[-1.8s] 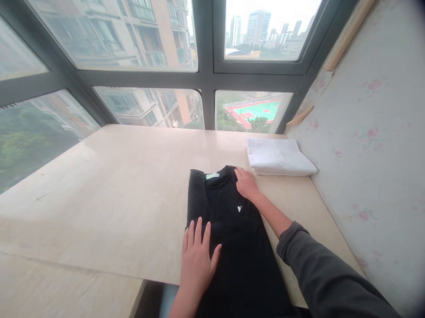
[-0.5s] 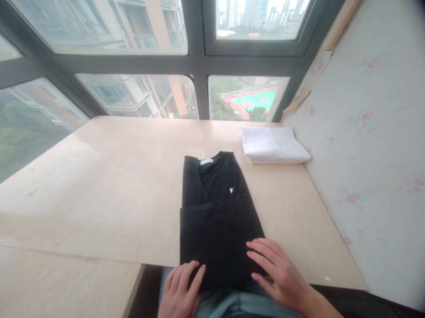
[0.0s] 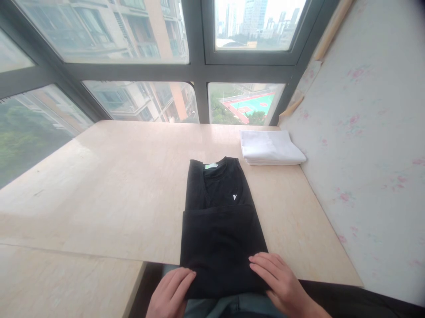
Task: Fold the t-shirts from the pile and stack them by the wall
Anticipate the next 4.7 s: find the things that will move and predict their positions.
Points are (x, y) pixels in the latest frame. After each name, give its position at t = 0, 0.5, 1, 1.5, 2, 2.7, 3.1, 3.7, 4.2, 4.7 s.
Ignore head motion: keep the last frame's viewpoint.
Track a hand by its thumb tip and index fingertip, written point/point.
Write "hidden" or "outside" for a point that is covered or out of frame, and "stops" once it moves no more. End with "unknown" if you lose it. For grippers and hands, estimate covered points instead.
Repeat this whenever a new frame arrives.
black t-shirt: (220, 231) (220, 231) (219, 211) (218, 210) (217, 208) (216, 208) (216, 207) (215, 214) (224, 211) (268, 131)
left hand: (176, 289)/(195, 276) (162, 278)/(166, 273) (190, 188)/(187, 182) (185, 189)/(184, 184) (183, 190)/(180, 184) (182, 187)/(181, 187) (185, 187)/(180, 181) (186, 212)/(187, 218) (197, 207)/(195, 204) (240, 130)/(240, 128)
right hand: (273, 283)/(249, 267) (289, 253)/(283, 242) (240, 176)/(238, 169) (238, 173)/(235, 166) (242, 176)/(240, 170) (238, 175)/(236, 172) (237, 174)/(237, 168) (242, 201)/(244, 201) (256, 196)/(251, 190) (301, 123)/(304, 116)

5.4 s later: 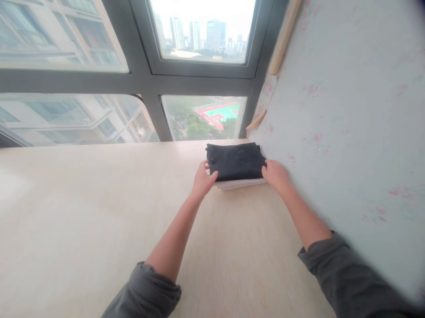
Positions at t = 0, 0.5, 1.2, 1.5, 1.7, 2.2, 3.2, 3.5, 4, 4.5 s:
left hand: (217, 173)/(209, 161) (205, 218)/(206, 224) (192, 266)/(197, 269) stops
right hand: (265, 166)/(263, 164) (215, 218)/(213, 227) (197, 265)/(199, 278) stops

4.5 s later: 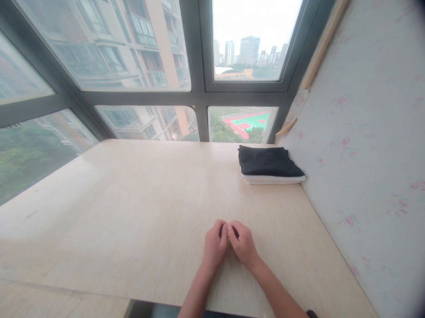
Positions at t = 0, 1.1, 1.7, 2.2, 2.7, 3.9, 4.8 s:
black t-shirt: (268, 162) (268, 162) (268, 162) (268, 162) hidden (278, 123) (220, 259)
right hand: (230, 226)/(230, 236) (229, 226)/(229, 236) (229, 226)/(228, 235) (271, 161)/(265, 158) unknown

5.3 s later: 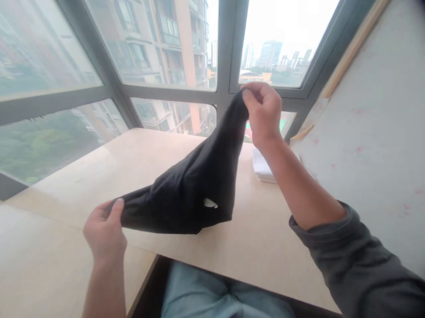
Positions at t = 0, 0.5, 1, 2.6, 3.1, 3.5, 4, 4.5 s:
black t-shirt: (196, 185) (162, 176) (173, 199) (150, 196) stops
white t-shirt with dark lettering: (262, 165) (262, 165) (262, 165) (262, 165) (279, 159) (278, 164) (277, 164) (279, 155)
left hand: (125, 199)/(119, 198) (122, 216)/(107, 210) (180, 202)/(173, 187) (239, 215)/(240, 219) stops
right hand: (243, 89)/(237, 88) (176, 142)/(162, 147) (256, 215)/(250, 217) (282, 167)/(276, 164) (282, 162)/(280, 163) (287, 157)/(283, 155) (280, 165)/(279, 167) (292, 143)/(291, 137)

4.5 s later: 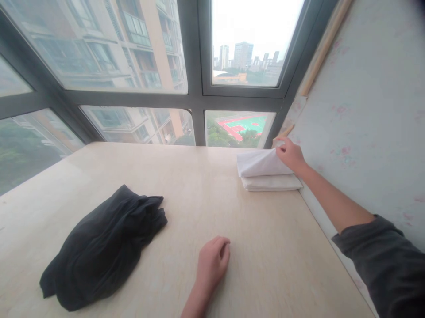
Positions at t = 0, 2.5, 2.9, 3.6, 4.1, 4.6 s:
white t-shirt with dark lettering: (266, 163) hidden (117, 235) (111, 242) stops
cream t-shirt: (271, 182) (271, 182) (271, 182) (271, 182) (270, 173) (271, 176)
right hand: (278, 149)/(276, 142) (162, 168)/(158, 168) (242, 214)/(238, 214) (273, 176)/(262, 170) (269, 179)/(264, 179) (275, 173)/(271, 172)

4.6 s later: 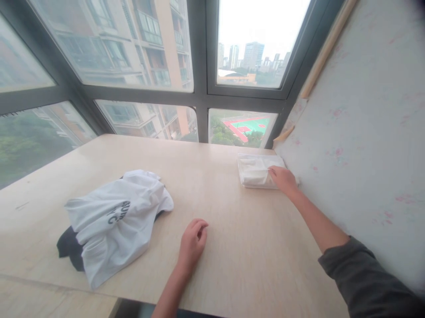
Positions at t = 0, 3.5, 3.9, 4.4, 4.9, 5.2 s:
cream t-shirt: (264, 171) (127, 219) (121, 219) stops
left hand: (204, 229)/(209, 229) (107, 198)/(96, 207) (174, 240)/(177, 235) (217, 237)/(221, 238) stops
right hand: (271, 171)/(268, 171) (225, 176)/(219, 175) (271, 175)/(263, 167) (265, 173)/(264, 174) (271, 165)/(270, 165) (267, 172)/(266, 169)

